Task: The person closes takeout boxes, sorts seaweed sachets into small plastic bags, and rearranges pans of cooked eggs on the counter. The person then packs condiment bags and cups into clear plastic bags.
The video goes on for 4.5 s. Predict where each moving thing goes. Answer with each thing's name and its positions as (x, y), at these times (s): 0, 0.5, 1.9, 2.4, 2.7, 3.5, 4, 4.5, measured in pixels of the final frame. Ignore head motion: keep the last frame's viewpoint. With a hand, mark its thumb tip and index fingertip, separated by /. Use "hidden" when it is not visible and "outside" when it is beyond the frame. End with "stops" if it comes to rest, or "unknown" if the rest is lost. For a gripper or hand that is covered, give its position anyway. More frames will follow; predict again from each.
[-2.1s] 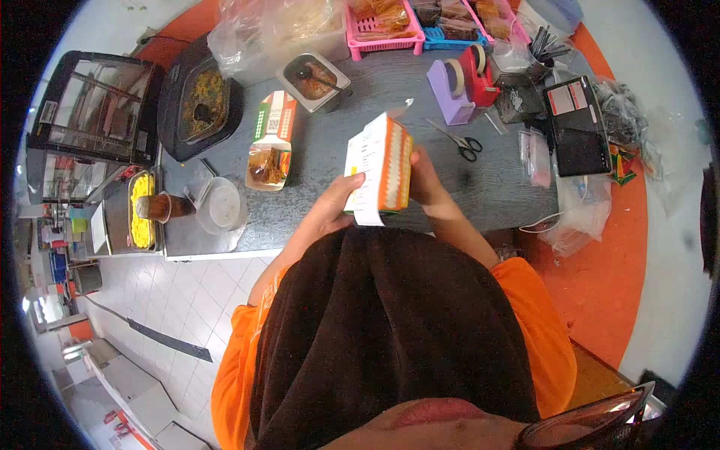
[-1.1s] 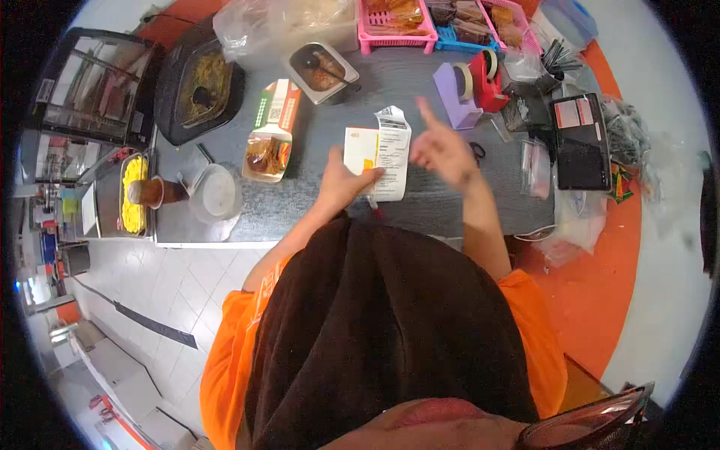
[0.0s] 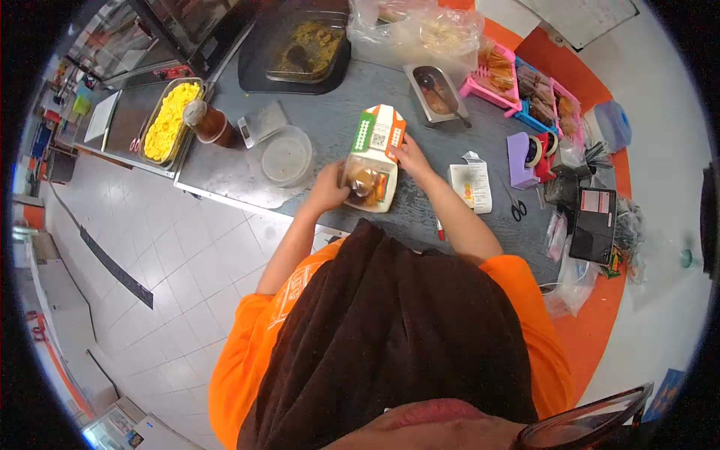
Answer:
white, orange and green takeout box: (372, 171) (371, 189) (376, 172) (362, 179) (367, 179) (385, 186) (418, 165) (420, 192)
left hand: (345, 183)/(341, 161) (351, 176)/(355, 160) (361, 186)/(352, 197) (357, 213)/(335, 183) (375, 188)/(349, 171) (403, 191)/(379, 186) (418, 166)/(418, 174) (406, 185)/(417, 197)
right hand: (386, 144)/(397, 133) (405, 184)/(399, 160) (382, 199)/(382, 181) (422, 191)/(429, 169) (535, 166)/(530, 170) (532, 187)/(528, 185) (438, 194)/(436, 200) (439, 215)/(443, 204)

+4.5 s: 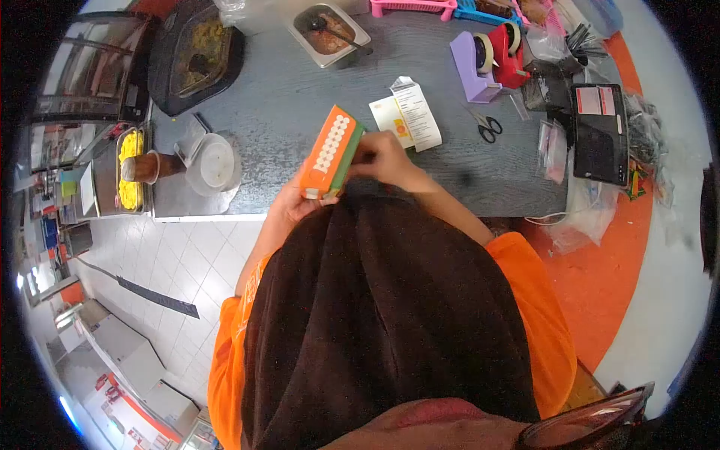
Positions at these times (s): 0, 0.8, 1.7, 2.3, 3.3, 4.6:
white, orange and green takeout box: (331, 153) (386, 104) stops
clear sachets of green seaweed: hidden hidden hidden hidden (269, 144) (249, 156)
left hand: (304, 155)/(329, 159) (346, 125)/(336, 105) (268, 140)/(266, 133) (260, 143)/(258, 137) (269, 156)/(252, 144) (249, 164)/(252, 148)
right hand: (346, 178)/(354, 160) (392, 26)/(392, 14) outside outside (287, 118)/(292, 99) (240, 139)/(242, 133)

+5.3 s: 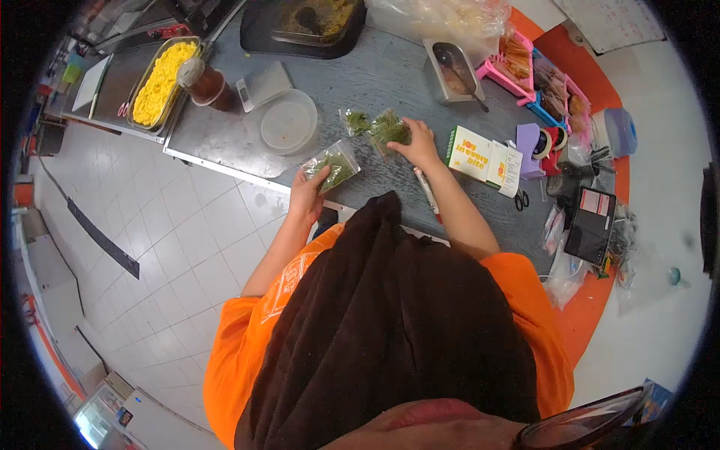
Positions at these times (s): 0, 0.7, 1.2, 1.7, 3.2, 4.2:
clear sachets of green seaweed: (332, 166) (347, 152) (357, 148) (352, 149) (536, 232) (541, 195)
left hand: (327, 168)/(323, 160) (327, 146)/(341, 139) (316, 143)/(345, 138) (335, 145)/(342, 137) (537, 213)/(536, 217) (538, 197)/(535, 194)
right hand: (394, 140)/(405, 124) (351, 154)/(354, 139) (384, 133)/(386, 127) (370, 145)/(381, 137) (544, 238)/(548, 228) (532, 213)/(530, 212)

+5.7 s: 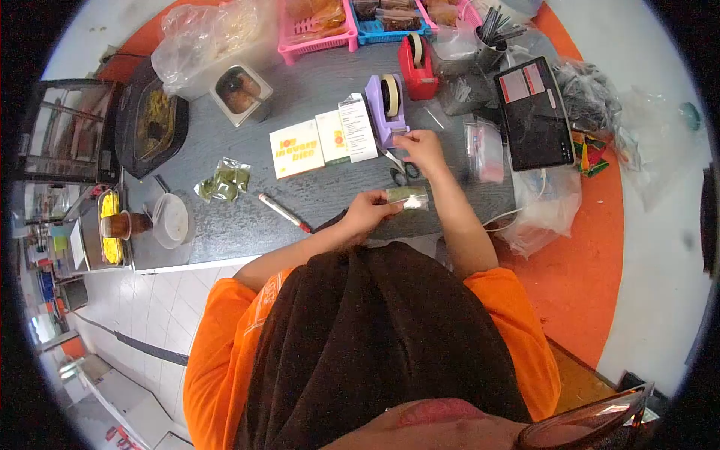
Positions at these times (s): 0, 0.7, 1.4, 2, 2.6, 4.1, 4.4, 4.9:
clear sachets of green seaweed: (406, 199) (389, 166) (393, 193) (379, 172) (248, 205) (233, 216) stops
clear sachets of green seaweed: (207, 189) (207, 189) (207, 189) (207, 189) (207, 189) (166, 209) (167, 212) (175, 204)
single clear sachet of green seaweed: (232, 178) (232, 178) (232, 178) (232, 178) (232, 178) (228, 180) (230, 174) (182, 179)
left hand: (400, 206)/(397, 206) (374, 173)/(380, 170) (378, 204)/(383, 194) (348, 180)/(350, 167) (235, 232)/(229, 220) (156, 209)/(160, 202) (156, 219)/(160, 206) (165, 215)/(166, 197)
right hand: (394, 139)/(396, 140) (413, 207)/(430, 126) (416, 154)/(417, 105) (379, 183)/(373, 199) (275, 189)/(274, 193) (224, 186)/(224, 177) (227, 193)/(228, 180) (174, 188)/(168, 178)

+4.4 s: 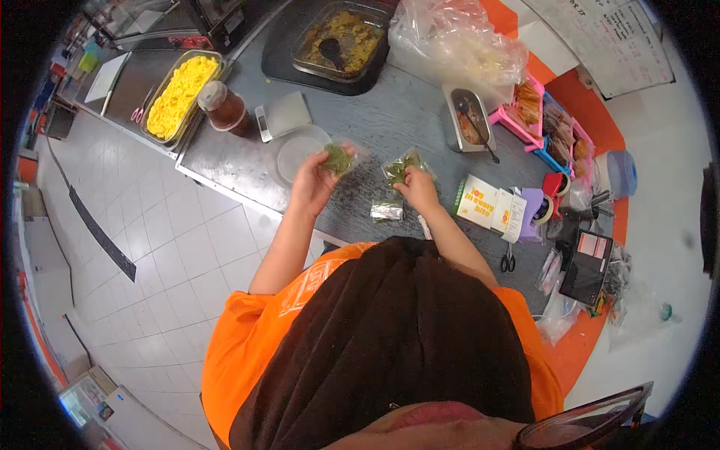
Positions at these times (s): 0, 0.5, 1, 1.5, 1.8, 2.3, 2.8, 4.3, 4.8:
clear sachets of green seaweed: (341, 157) (374, 166) (362, 177) (364, 176) (388, 172) (431, 187) (517, 267) (523, 259) (522, 258)
single clear sachet of green seaweed: (402, 169) (411, 155) (408, 164) (412, 157) (413, 159) (415, 163) stops
left hand: (328, 156)/(338, 145) (363, 170)/(370, 149) (351, 183)/(355, 167) (353, 181)/(356, 168) (379, 174)/(383, 161) (422, 181)/(433, 179) (515, 270)/(518, 258) (522, 259)/(520, 257) (529, 260)/(526, 259)
right hand: (395, 186)/(406, 176) (412, 162)/(417, 148) (405, 174)/(414, 158) (412, 162)/(420, 154) (418, 165)/(424, 155) (433, 215)/(436, 192) (524, 272)/(521, 265) (518, 283)/(516, 283) (524, 261)/(526, 256)

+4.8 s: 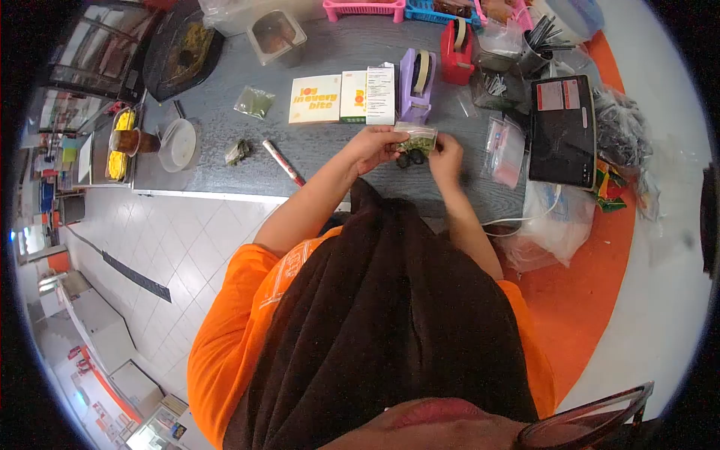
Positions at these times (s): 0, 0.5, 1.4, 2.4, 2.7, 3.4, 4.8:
clear sachets of green seaweed: (415, 139) (407, 190) (409, 161) (211, 158) (192, 150) (220, 161) (245, 172)
left hand: (405, 134)/(406, 136) (397, 187)/(399, 186) (395, 164)/(392, 157) (206, 166)/(215, 155) (190, 162)/(206, 148) (220, 171)/(227, 162) (210, 154)/(207, 144)
right hand: (430, 144)/(430, 135) (427, 114)/(413, 120) (397, 176)/(390, 180) (218, 181)/(220, 166) (195, 167)/(195, 149) (230, 154)/(225, 144) (225, 145)/(226, 143)

